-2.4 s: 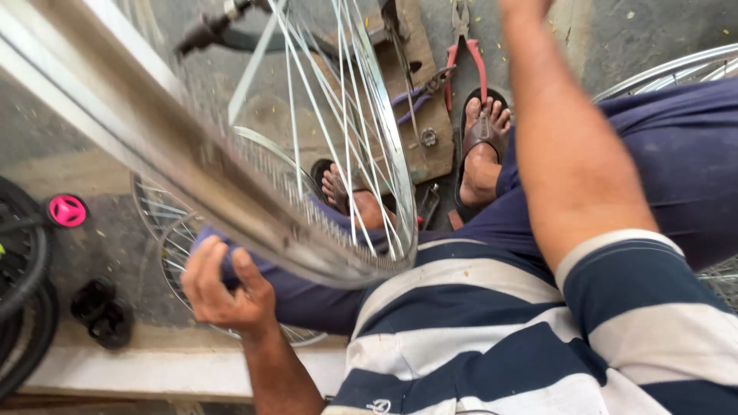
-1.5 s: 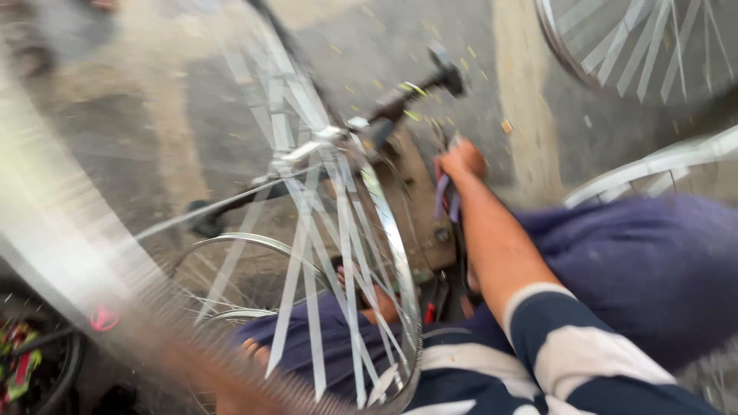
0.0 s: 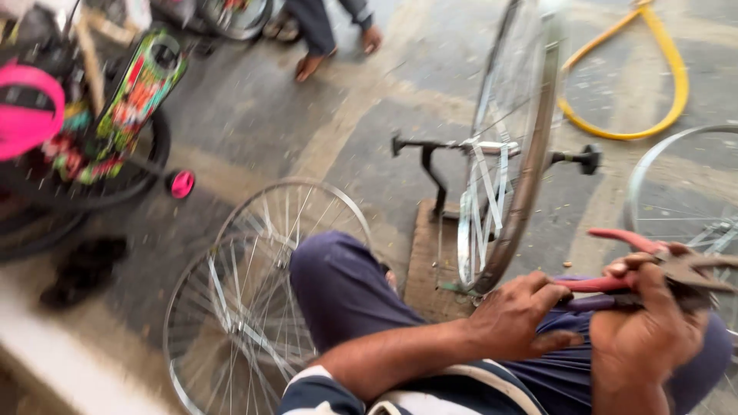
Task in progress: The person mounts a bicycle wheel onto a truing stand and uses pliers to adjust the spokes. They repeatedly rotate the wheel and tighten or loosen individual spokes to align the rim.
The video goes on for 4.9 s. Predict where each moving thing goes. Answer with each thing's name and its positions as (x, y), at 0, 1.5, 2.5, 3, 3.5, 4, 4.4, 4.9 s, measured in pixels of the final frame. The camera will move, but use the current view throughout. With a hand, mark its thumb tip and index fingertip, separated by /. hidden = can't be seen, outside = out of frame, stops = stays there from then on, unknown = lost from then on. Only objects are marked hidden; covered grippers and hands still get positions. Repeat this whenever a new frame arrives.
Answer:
red-handled pliers: (652, 265) (521, 256) (518, 279) (517, 282) (518, 285) (514, 292) (540, 231) (523, 209)
purple-handled pliers: (623, 300) (434, 180) (441, 160) (442, 162) (443, 162) stops
left hand: (577, 343)/(565, 294) (439, 222)/(442, 199) (445, 205)/(448, 186) (447, 207)/(448, 173) (451, 203)/(451, 189) (452, 197)/(449, 191) (456, 199)/(443, 167) (451, 200)/(449, 189)
right hand: (654, 269)/(674, 254) (525, 243)/(526, 237) (513, 245)/(513, 246) (512, 254)/(515, 255) (511, 259)/(515, 262) (500, 262)/(502, 267) (520, 247)/(520, 238) (501, 231)/(511, 206)

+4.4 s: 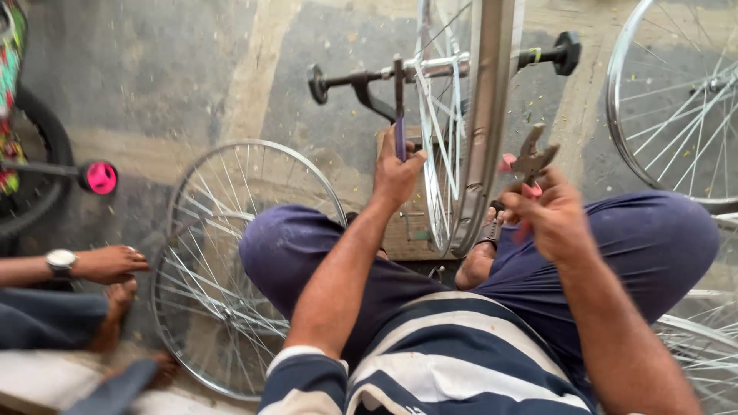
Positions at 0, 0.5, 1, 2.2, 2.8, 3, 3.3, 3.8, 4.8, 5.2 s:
silver spoked bicycle wheel: (464, 86) (464, 86) (464, 86) (464, 86) (464, 86) (464, 86) (464, 86) (438, 73) (451, 68) (461, 65)
red-handled pliers: (527, 175) (500, 152) hidden hidden (474, 131) (502, 198) (565, 198) (643, 179) hidden hidden
purple-handled pliers: (399, 115) (400, 117) (401, 121) (400, 124) (405, 124) (401, 155) (385, 232) (593, 236) hidden hidden
left hand: (424, 155)/(400, 120) (418, 157)/(413, 144) (421, 159)/(414, 148) (418, 163)/(398, 128) (424, 159)/(397, 126) (420, 179)/(402, 158) (420, 252)/(388, 212) (550, 256)/(461, 175) (428, 250)/(420, 234) (428, 242)/(425, 233)
right hand: (508, 197)/(505, 184) (483, 181)/(488, 147) (461, 139)/(460, 117) (469, 135)/(463, 134) (473, 155)/(466, 154) (490, 175)/(480, 179) (532, 253)/(534, 219) (615, 234)/(609, 186) (480, 139)/(482, 142) (496, 107)/(491, 111)

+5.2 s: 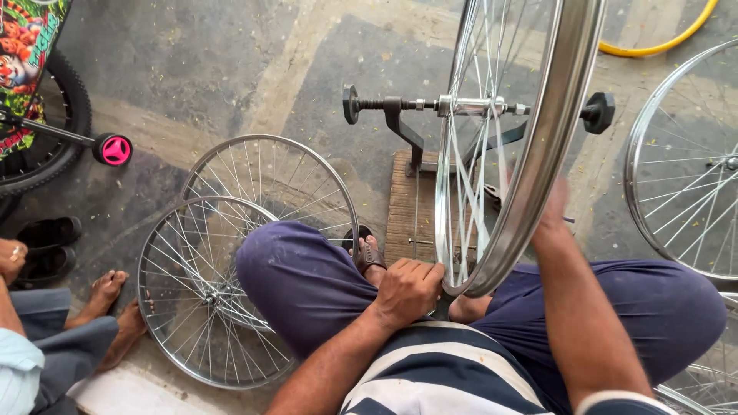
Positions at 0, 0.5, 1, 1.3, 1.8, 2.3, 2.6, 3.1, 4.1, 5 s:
silver spoked bicycle wheel: (507, 115) (509, 116) (512, 125) (493, 116) (499, 121) (503, 120) (500, 126) (491, 137) stops
red-handled pliers: hidden (533, 242) (533, 242) (533, 242) (533, 242) (533, 242) (533, 242) (553, 216) (557, 209) outside
purple-handled pliers: hidden hidden hidden hidden hidden hidden hidden (545, 220) (537, 222) (512, 385)
left hand: (439, 281)/(438, 271) (447, 211)/(441, 186) (440, 227)/(471, 197) (366, 235)/(388, 220) (431, 301)/(428, 274) (447, 307)/(433, 276) (444, 303)/(432, 269) (400, 221)/(392, 208) (409, 226)/(399, 217) outside/(492, 359)
right hand: (530, 161)/(524, 163) (512, 120)/(513, 110) (510, 123)/(511, 112) (505, 123)/(510, 116) (513, 116)/(510, 108) (509, 112)/(509, 107) (508, 112)/(506, 106) (510, 208)/(524, 190) (544, 195)/(560, 196) (556, 394)/(569, 369)

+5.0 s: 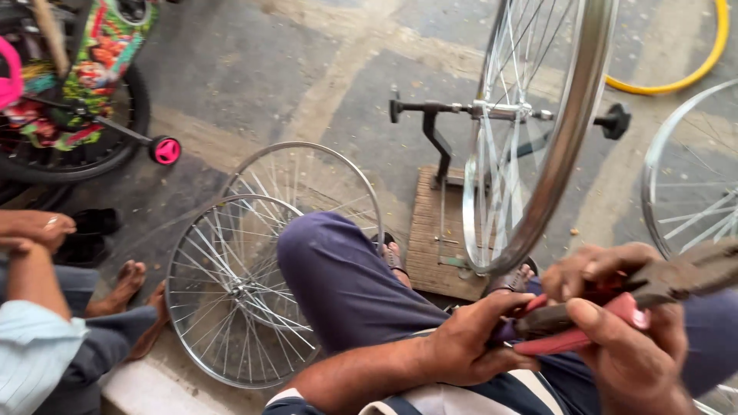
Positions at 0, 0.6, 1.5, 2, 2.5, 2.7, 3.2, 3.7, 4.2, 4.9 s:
red-handled pliers: (617, 309) (562, 246) (542, 229) (519, 249) (543, 225) (539, 201) (540, 175) hidden hidden (528, 157)
purple-handled pliers: (548, 320) (431, 147) (459, 147) (460, 147) (454, 148) (454, 144) (457, 147) stops
left hand: (530, 371)/(528, 303) (442, 178)/(436, 166) (453, 189)/(450, 150) (461, 182)/(449, 148) (459, 181)/(458, 159) (463, 180)/(462, 160) (462, 183)/(462, 164) (462, 184)/(461, 161) stops
right hand: (592, 318)/(605, 296) (566, 246)/(560, 233) (530, 253)/(543, 229) (534, 240)/(525, 244) (509, 248)/(508, 243) (506, 229)/(502, 227) (500, 191)/(504, 173) (505, 193)/(502, 179) (508, 197)/(497, 199) (504, 204)/(502, 193)

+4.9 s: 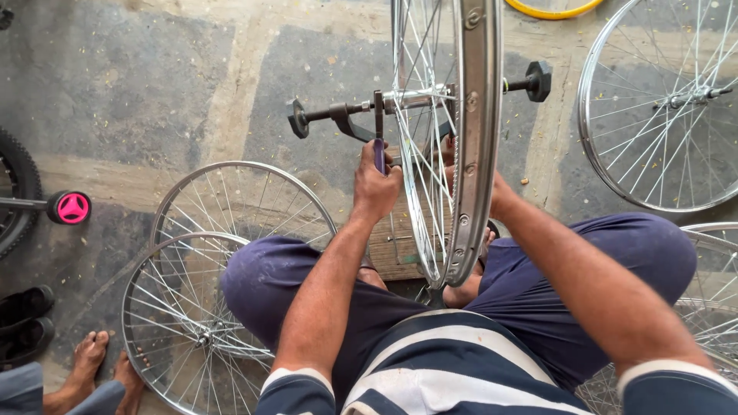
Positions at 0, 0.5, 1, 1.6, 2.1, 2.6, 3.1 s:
silver spoked bicycle wheel: (447, 110) (447, 110) (447, 110) (447, 110) (435, 79) (425, 86) (425, 86)
red-handled pliers: (450, 133) (456, 138) (457, 138) (552, 214) (643, 231) (542, 104) (474, 171)
purple-handled pliers: (379, 136) (382, 137) (381, 137) (420, 262) (582, 238) (516, 137) hidden
left hand: (394, 171)/(384, 146) (396, 172)/(385, 149) (397, 166)/(383, 141) (438, 284)/(422, 249) (529, 206)/(447, 120) (410, 274)/(397, 242) (405, 257)/(396, 235)
right hand: (445, 175)/(440, 161) (438, 168)/(437, 154) (444, 172)/(441, 156) (508, 247)/(510, 218) (606, 245)/(603, 209) (512, 117)/(523, 123) (470, 171)/(479, 164)

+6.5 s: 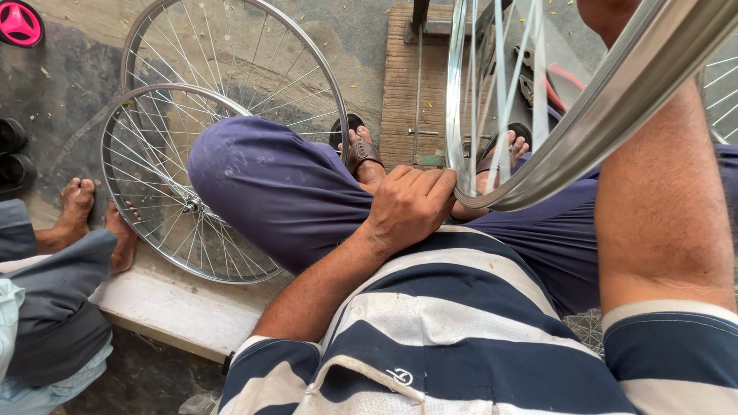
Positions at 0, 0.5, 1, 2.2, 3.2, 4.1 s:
silver spoked bicycle wheel: (553, 69) (556, 39) hidden (386, 51) (389, 53) (657, 92)
left hand: (453, 194)/(451, 174) (436, 168)/(446, 157) unknown

